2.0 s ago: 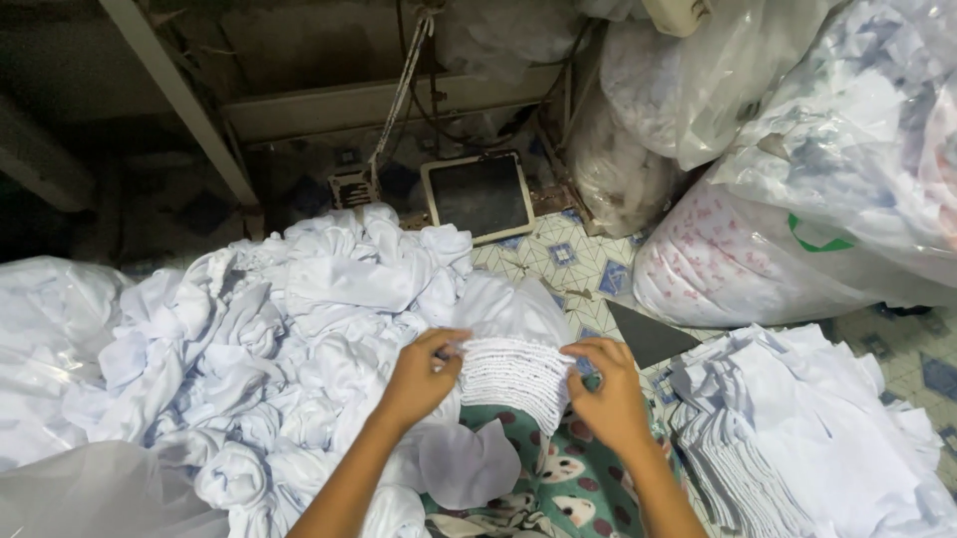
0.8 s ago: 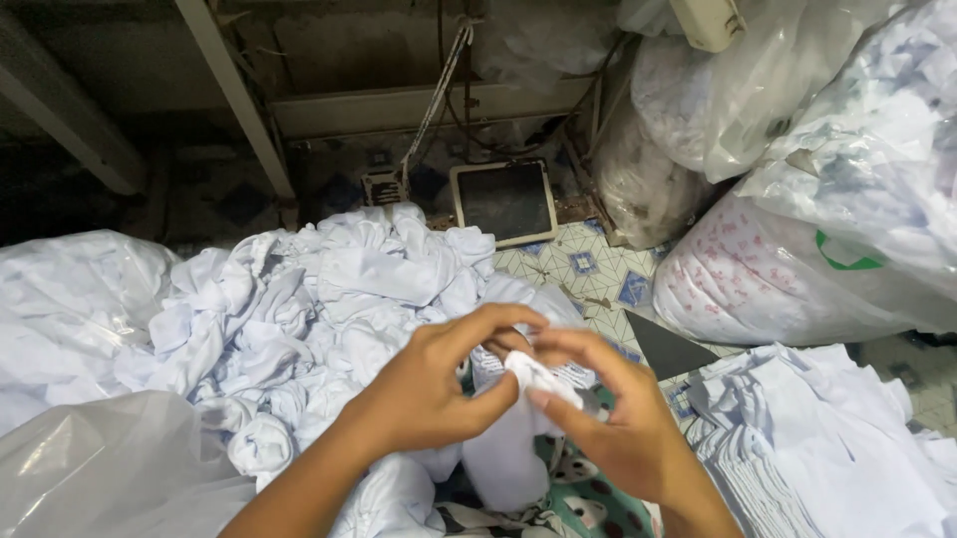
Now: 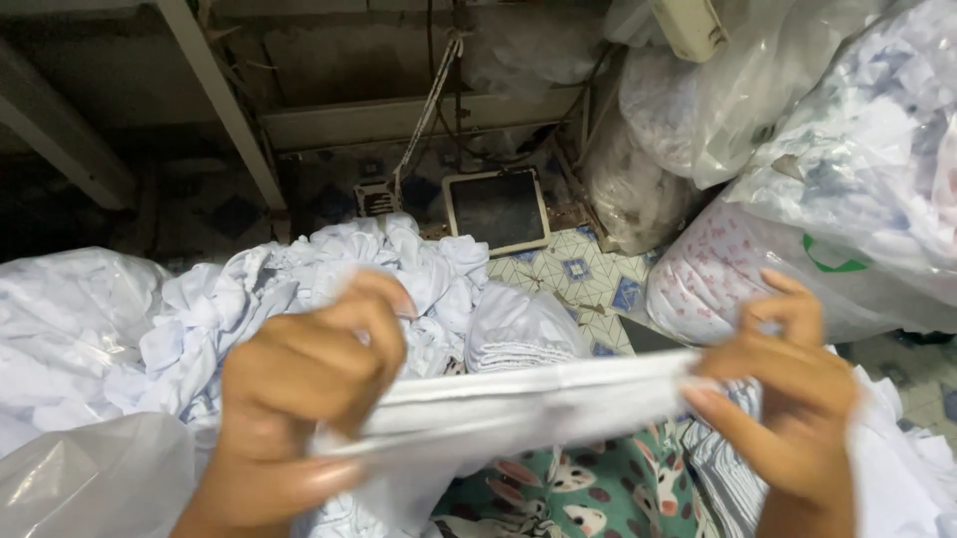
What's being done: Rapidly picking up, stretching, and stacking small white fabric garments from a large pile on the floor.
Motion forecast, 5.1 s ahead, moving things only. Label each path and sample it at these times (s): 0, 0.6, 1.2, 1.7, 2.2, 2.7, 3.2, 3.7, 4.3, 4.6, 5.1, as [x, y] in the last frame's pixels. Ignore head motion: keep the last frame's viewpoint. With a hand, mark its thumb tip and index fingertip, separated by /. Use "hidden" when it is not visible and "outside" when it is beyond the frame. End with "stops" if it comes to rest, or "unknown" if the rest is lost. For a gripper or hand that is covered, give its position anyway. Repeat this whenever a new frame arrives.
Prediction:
small white pants: [516, 411] [615, 307] [533, 327] stops
left hand: [379, 446]/[328, 468] [551, 169]/[558, 148] [486, 360]/[489, 348] [508, 349]/[506, 326] [555, 366]/[551, 359] [553, 371]/[550, 366] [553, 371]/[550, 364] [551, 372]/[549, 365] [552, 373]/[551, 365] [515, 355]/[518, 333] [429, 370]/[431, 376]
right hand: [686, 401]/[692, 386] [759, 232]/[760, 205] [594, 370]/[588, 358] [592, 408]/[603, 382] [571, 465]/[589, 447] [578, 465]/[588, 442] [565, 463]/[574, 452] [572, 445]/[593, 410] [577, 419]/[582, 417] [568, 404]/[582, 368] [503, 406]/[499, 404]

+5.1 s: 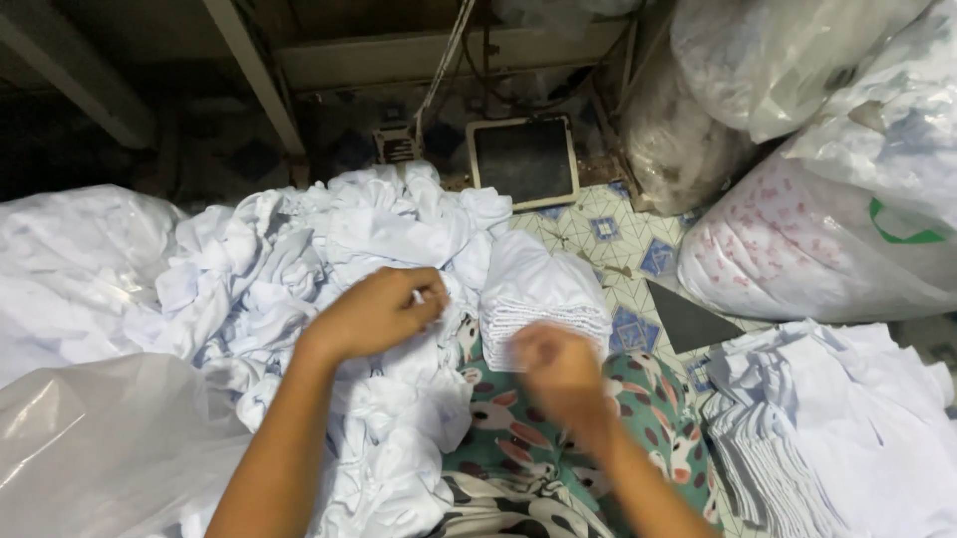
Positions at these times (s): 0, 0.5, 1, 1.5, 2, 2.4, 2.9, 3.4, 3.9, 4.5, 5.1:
small white pants: hidden hidden [501, 281] [630, 161] [530, 242] [532, 233] [532, 233] hidden hidden hidden hidden
small white pants: hidden hidden hidden hidden hidden hidden [484, 260] [598, 328] [431, 318] [620, 315] [653, 115]
left hand: [437, 305]/[440, 311] [485, 342]/[477, 350] [239, 293]/[213, 271] [556, 7]/outside [495, 290]/[495, 280] [462, 293]/[476, 279] [496, 262]/[481, 245] [551, 271]/[533, 255] [586, 257]/[589, 243] [455, 250]/[410, 227] outside
right hand: [515, 347]/[511, 345] [514, 354]/[511, 339] [833, 315]/[856, 287] [835, 66]/[859, 47] [603, 302]/[594, 287] [615, 295]/[587, 291] [503, 332]/[506, 288] [677, 331]/[686, 303] [582, 302]/[576, 232] [892, 362]/[905, 331] [815, 44]/[803, 11]

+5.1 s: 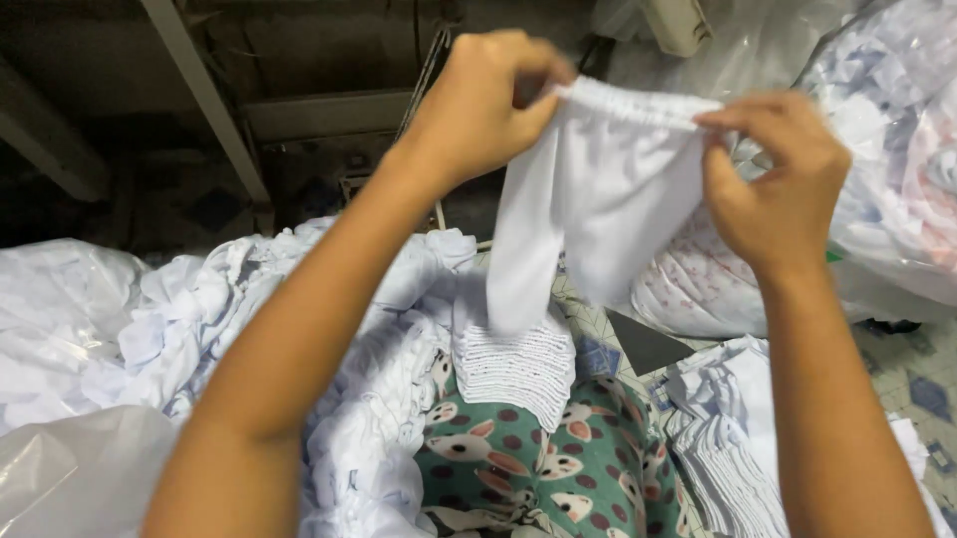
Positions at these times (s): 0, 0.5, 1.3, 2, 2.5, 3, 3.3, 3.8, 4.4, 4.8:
small white pants: [598, 194] [507, 304] hidden hidden hidden hidden hidden hidden hidden hidden
stack of small white pants: [513, 356] [513, 356] [508, 337] [566, 242] [562, 330] [556, 453] [607, 477] outside [792, 407] [792, 407]
left hand: [549, 98]/[565, 79] [467, 337]/[471, 324] [514, 404]/[498, 334] [638, 136]/[652, 123] [569, 283]/[580, 269] [451, 503]/[467, 473] [584, 474]/[612, 423] [425, 389]/[419, 351] [358, 368]/[344, 332] [306, 297]/[282, 297]
right hand: [716, 139]/[703, 116] [566, 342]/[562, 327] [530, 391]/[520, 331] [670, 193]/[665, 167] [730, 283]/[712, 260] outside/[539, 471] [663, 524]/[642, 448] outside [749, 495]/[781, 463] [608, 440]/[616, 412]

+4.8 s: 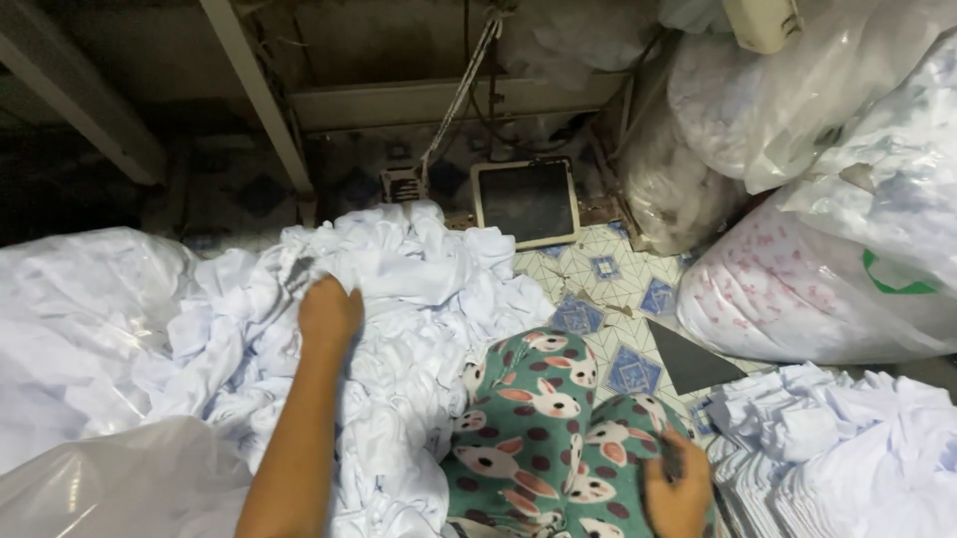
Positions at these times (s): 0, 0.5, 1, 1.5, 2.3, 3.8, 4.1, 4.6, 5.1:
small white pants: [344, 279] [580, 333] [637, 444] [656, 400] [562, 393] stops
small white pants: hidden hidden hidden hidden hidden hidden outside [700, 481] [719, 278]
left hand: [357, 297]/[334, 295] [573, 351]/[595, 275] [551, 406]/[532, 383] [594, 296]/[595, 276] [468, 442]/[484, 393] [484, 456]/[505, 343] [558, 389]/[536, 407] [577, 329]/[531, 322] [617, 216]/[643, 203]
right hand: [659, 471]/[670, 442] [608, 368]/[634, 283] [727, 488]/[748, 471] [817, 373]/[817, 350] [591, 473]/[595, 439] [514, 448]/[499, 417] [675, 486]/[674, 436] outside [815, 284]/[829, 262]

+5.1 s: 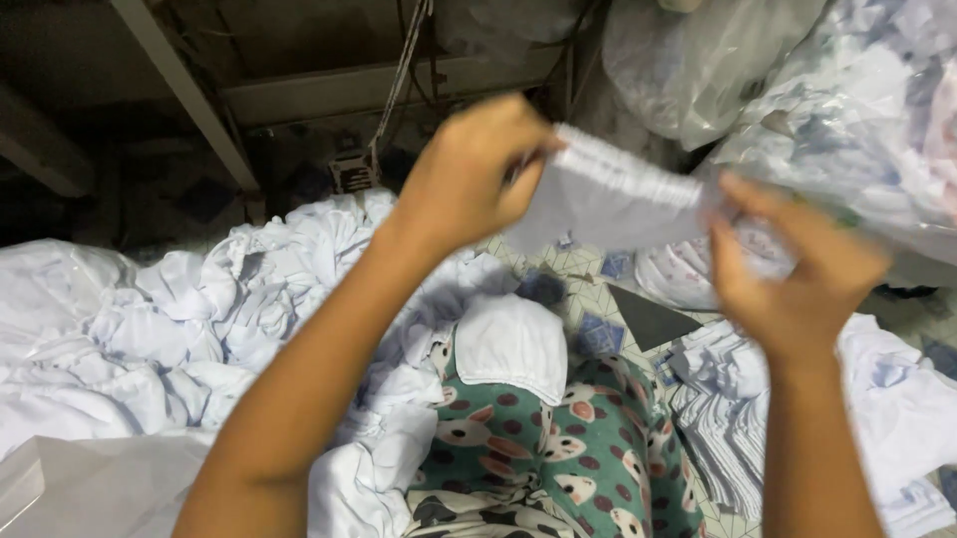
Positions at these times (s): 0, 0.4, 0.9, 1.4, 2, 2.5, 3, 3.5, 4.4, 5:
small white pants: [613, 202] [502, 337] [493, 330] [493, 330] [493, 330] hidden hidden hidden hidden hidden
small white pants: hidden hidden hidden [402, 371] [444, 461] [542, 451] [644, 417] [591, 420] [492, 336] [478, 337]
left hand: [531, 161]/[552, 145] [445, 378]/[455, 374] [375, 387]/[343, 368] [383, 372]/[398, 366] [477, 435]/[477, 361] [552, 386]/[570, 374] [557, 313]/[568, 294] [412, 358]/[391, 369] [447, 378]/[457, 370] [415, 392]/[396, 372]
right hand: [716, 211]/[725, 188] [554, 408]/[549, 398] [566, 399]/[559, 384] [482, 419]/[482, 346] [524, 406]/[511, 390] [655, 468]/[670, 463] [761, 447]/[763, 383] [828, 442]/[836, 414] [557, 397]/[548, 386] [545, 387]/[542, 367]

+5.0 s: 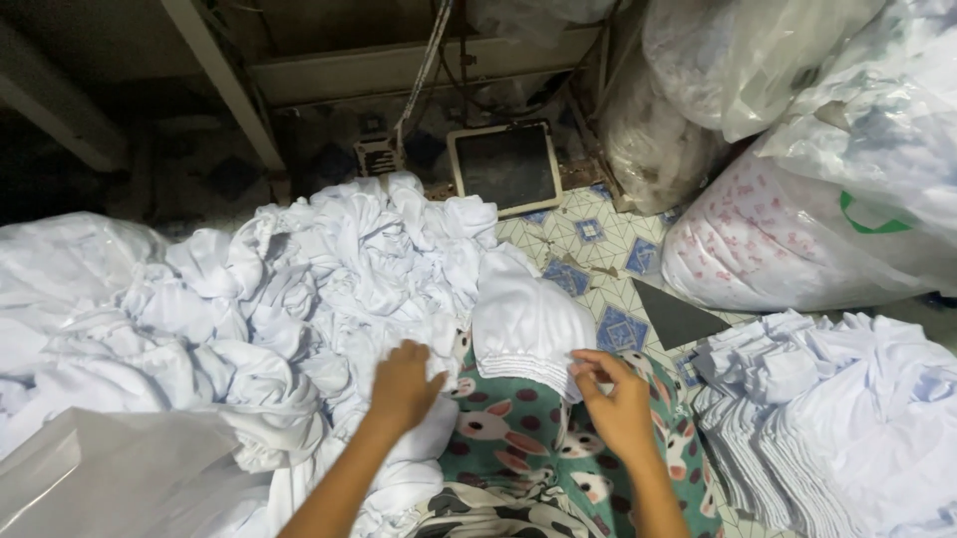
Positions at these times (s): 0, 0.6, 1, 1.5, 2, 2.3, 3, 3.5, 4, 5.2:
small white pants: hidden [407, 353] [442, 448] [512, 395] [520, 456] [538, 450] [662, 373] [626, 317] [636, 197] [542, 306]
left hand: [442, 374]/[424, 355] [400, 353]/[397, 329] [439, 375]/[426, 413] [442, 348]/[435, 345] [656, 463]/[623, 443] [688, 395]/[669, 390] [605, 296]/[559, 287] [558, 242]/[539, 235] [578, 111]/[578, 103] [403, 362]/[413, 329]
right hand: [577, 376]/[574, 356] [538, 388]/[529, 376] [484, 454]/[467, 406] [629, 417]/[598, 402] [713, 449]/[734, 463] [658, 464]/[653, 410] [822, 419]/[807, 397] [826, 343]/[827, 300] [763, 160]/[760, 131] [526, 377]/[526, 335]

